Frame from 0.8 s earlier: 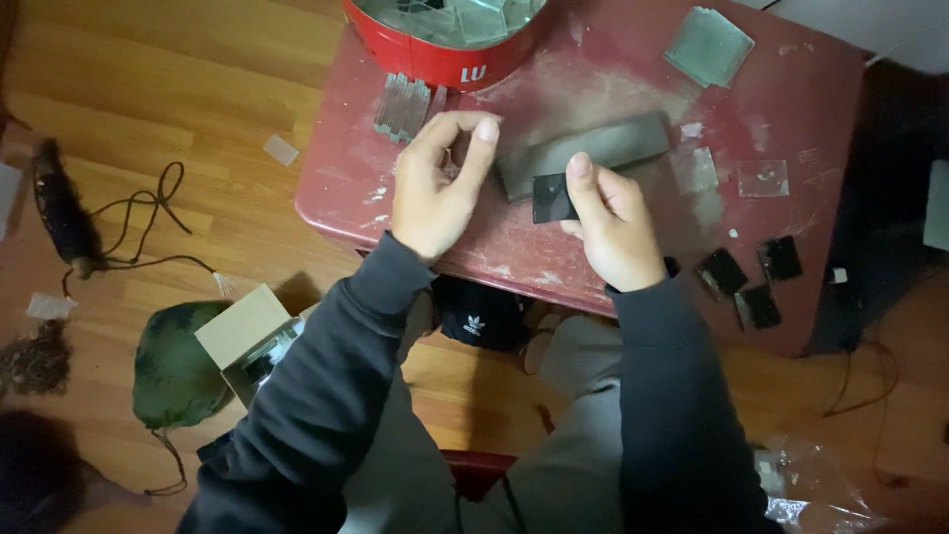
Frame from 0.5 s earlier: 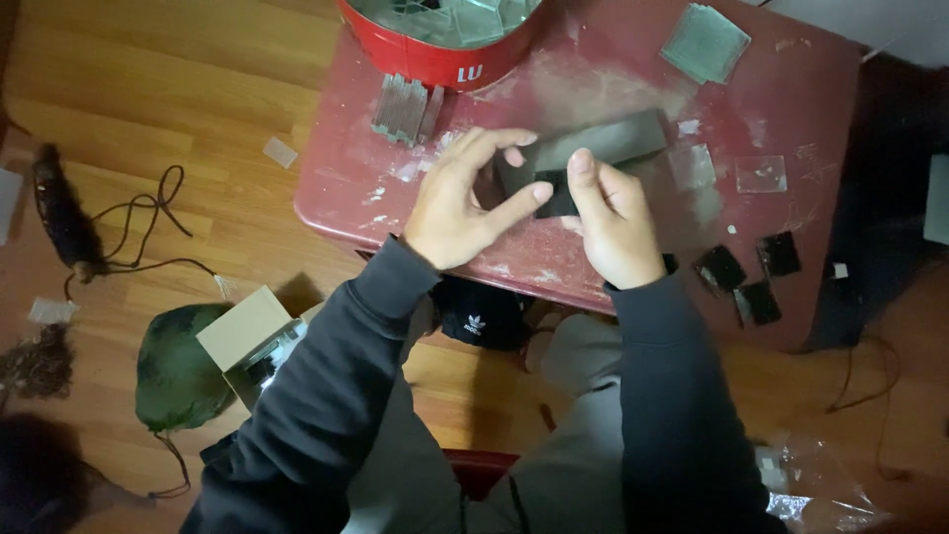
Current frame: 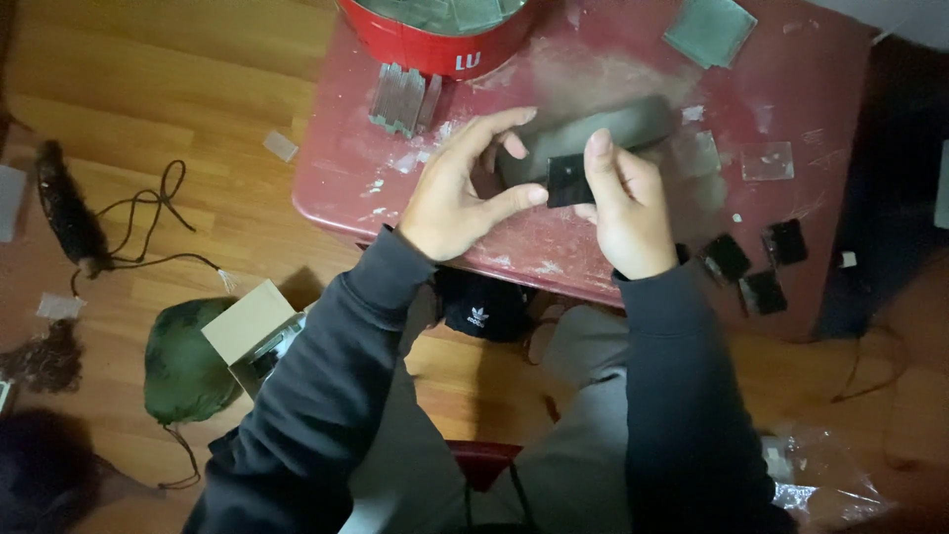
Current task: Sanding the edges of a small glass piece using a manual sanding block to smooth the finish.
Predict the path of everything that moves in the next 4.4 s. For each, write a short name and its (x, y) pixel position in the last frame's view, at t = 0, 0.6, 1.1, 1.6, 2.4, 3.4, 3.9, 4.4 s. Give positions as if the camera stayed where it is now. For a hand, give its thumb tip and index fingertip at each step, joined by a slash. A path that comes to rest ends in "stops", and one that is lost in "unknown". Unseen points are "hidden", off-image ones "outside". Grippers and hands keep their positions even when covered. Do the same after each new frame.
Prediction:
small black square glass piece: (572, 179) (573, 191) (568, 192) (567, 192) (568, 187) (567, 187) (561, 173) (552, 154)
left hand: (548, 204)/(533, 118) (521, 157)/(509, 107) (548, 202)/(532, 128) (541, 190)/(528, 121) (541, 184)/(535, 123) (549, 213)/(539, 131) (543, 192)/(538, 142) (525, 163)/(521, 119)
right hand: (599, 134)/(578, 183) (592, 123)/(575, 194) (576, 127)/(565, 198) (583, 123)/(569, 205) (592, 122)/(569, 194) (591, 121)/(578, 199) (577, 122)/(560, 201) (571, 146)/(547, 130)

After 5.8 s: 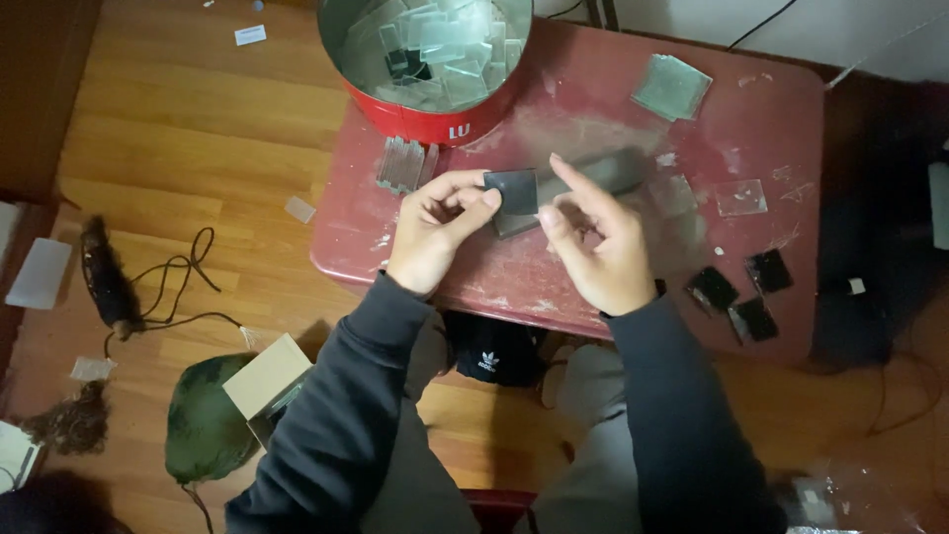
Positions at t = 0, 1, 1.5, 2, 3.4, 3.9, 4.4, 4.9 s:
small black square glass piece: (510, 193) (500, 191) (508, 215) (508, 213) (524, 199) (521, 200) (524, 215) (538, 226)
left hand: (495, 197)/(494, 181) (489, 197)/(487, 175) (504, 218)/(504, 179) (503, 215)/(506, 178) (510, 219)/(501, 187) (510, 215)/(498, 190) (501, 219)/(503, 202) (513, 238)/(525, 240)
right hand: (545, 213)/(554, 164) (528, 228)/(526, 207) (513, 238)/(525, 193) (533, 232)/(511, 238) (516, 227)/(534, 190) (520, 225)/(531, 199) (492, 239)/(542, 175) (507, 242)/(557, 178)

